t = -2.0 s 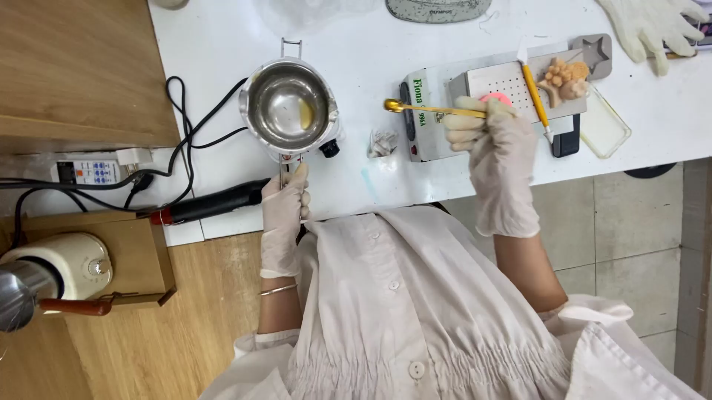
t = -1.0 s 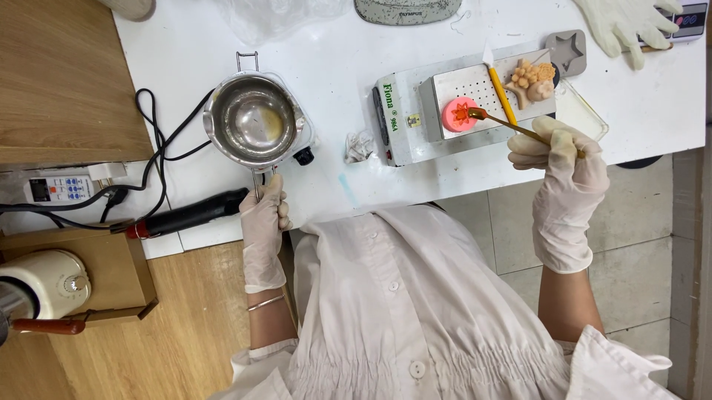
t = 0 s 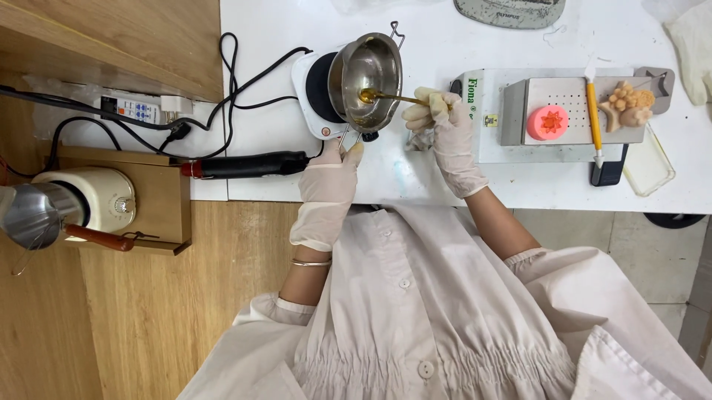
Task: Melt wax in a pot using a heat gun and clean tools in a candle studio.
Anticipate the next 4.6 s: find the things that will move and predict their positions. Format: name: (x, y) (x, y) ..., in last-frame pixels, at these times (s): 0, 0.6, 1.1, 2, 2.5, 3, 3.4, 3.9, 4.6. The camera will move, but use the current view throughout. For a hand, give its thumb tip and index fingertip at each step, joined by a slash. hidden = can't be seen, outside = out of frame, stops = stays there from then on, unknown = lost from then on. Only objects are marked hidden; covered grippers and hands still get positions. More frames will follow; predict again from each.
stainless steel melting pot: (366, 83) (362, 83) (341, 83) (338, 84) (355, 87) (387, 69) (544, 58) (597, 77) (607, 92)
long gold spoon: (400, 99) (403, 108) (559, 131) (623, 155) (424, 104) (503, 98) (640, 132) (651, 135) (649, 129)
left hand: (358, 147)/(344, 151) (358, 148)/(342, 163) (343, 144)/(335, 165) (340, 145)/(332, 166) (352, 153)/(339, 177) (369, 147)/(351, 164) (469, 126)/(434, 134) (508, 126)/(468, 127) (510, 130)/(475, 126)
right hand: (437, 97)/(422, 96) (451, 104)/(430, 105) (634, 140)/(599, 134) (667, 176)/(649, 167) (465, 104)/(445, 94) (552, 109)/(522, 94) outside/(691, 154) outside/(689, 153) outside/(660, 136)

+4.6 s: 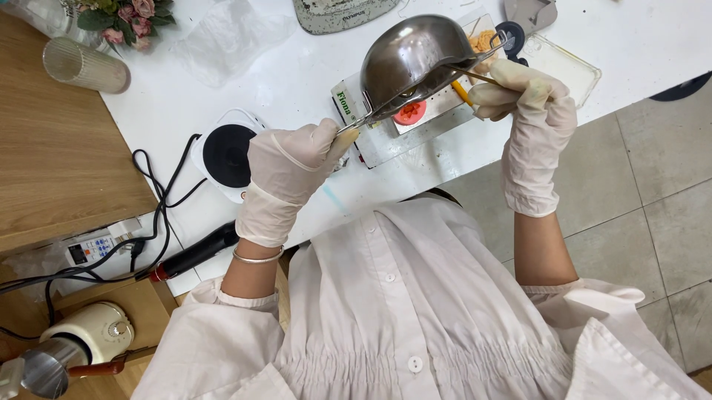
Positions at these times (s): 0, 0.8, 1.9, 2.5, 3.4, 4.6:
stainless steel melting pot: (416, 64) (428, 63) (429, 59) (432, 58) (408, 50) (251, 104)
long gold spoon: (476, 76) (480, 82) (470, 95) (484, 74) (458, 93) (410, 88)
left hand: (356, 134)/(321, 148) (355, 131)/(319, 150) (360, 129)/(317, 152) (359, 129)/(317, 154) (346, 128)/(310, 143) (278, 184)/(279, 205)
right hand: (538, 86)/(499, 73) (543, 94)/(506, 84) (548, 99)/(507, 95) (544, 81)/(509, 73) (538, 105)/(505, 101) (488, 92)/(442, 91)

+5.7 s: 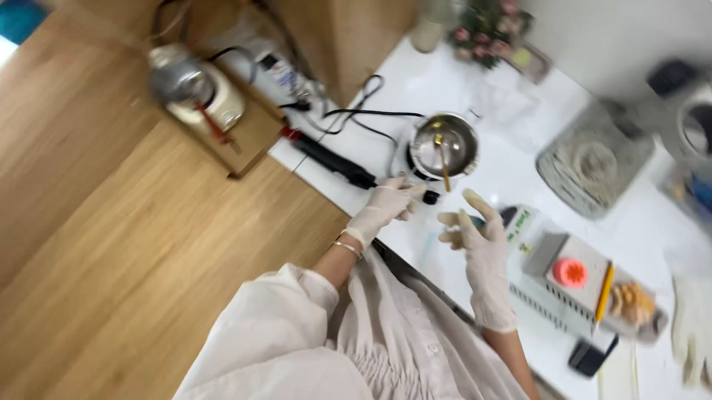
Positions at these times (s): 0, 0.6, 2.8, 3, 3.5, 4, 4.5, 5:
left hand: (423, 186)/(417, 195) (249, 380)/(245, 373) unknown
right hand: (463, 214)/(467, 197) (321, 274)/(308, 269) unknown

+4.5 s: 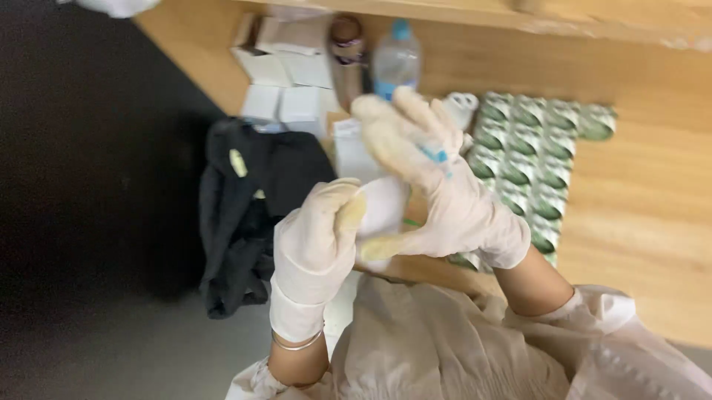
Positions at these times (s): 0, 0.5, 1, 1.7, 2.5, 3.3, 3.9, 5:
white paper tissue: (380, 213) (710, 309) outside outside outside outside outside outside
left hand: (357, 198)/(349, 195) outside outside outside outside outside outside outside
right hand: (372, 259)/(375, 123) outside outside outside outside outside outside outside

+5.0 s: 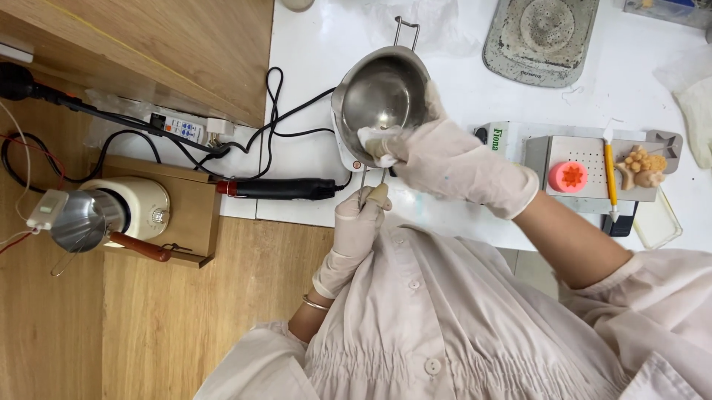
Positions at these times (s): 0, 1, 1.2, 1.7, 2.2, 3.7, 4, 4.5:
stainless steel melting pot: (384, 106) (393, 115) (396, 113) (382, 126) (376, 122) (387, 123) stops
white paper tissue: (379, 143) (392, 149) (399, 144) (459, 140) (452, 156) (371, 103) (378, 141) (386, 146)
left hand: (377, 197)/(385, 207) (380, 203)/(382, 197) (383, 199)/(386, 197) (380, 190)/(382, 208) (361, 189)/(367, 188) (390, 188)/(383, 189) (390, 186)/(382, 191) (390, 183)/(381, 197)
right hand: (400, 158)/(385, 148) (402, 161)/(393, 160) (405, 150)/(392, 141) (464, 139)/(459, 119) (461, 148)/(463, 139) (377, 110)/(376, 107) (383, 152)/(380, 152) (390, 151)/(391, 153)

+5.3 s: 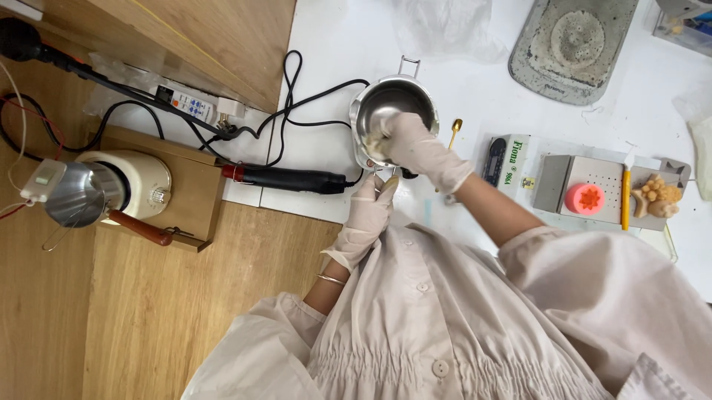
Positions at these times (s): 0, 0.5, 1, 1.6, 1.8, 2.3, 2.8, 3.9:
stainless steel melting pot: (395, 121) (406, 118) (409, 120) (417, 123) (416, 123) (439, 108) (454, 117) (449, 87)
white paper tissue: (378, 141) (405, 104) (406, 103) (408, 131) (403, 134) (465, 91) (436, 145) (418, 141)
left hand: (394, 182)/(384, 194) (399, 184)/(385, 187) (396, 187)/(384, 183) (399, 189)/(386, 181) (400, 185)/(387, 182) (414, 180)/(393, 178) (416, 186)/(401, 179) (404, 175)/(387, 168)
right hand: (380, 143)/(376, 138) (400, 117)/(403, 112) (405, 111)/(403, 106) (408, 133)/(409, 131) (399, 139)/(407, 143) (475, 95)/(467, 90) (436, 153)/(428, 154) (426, 141)/(425, 131)

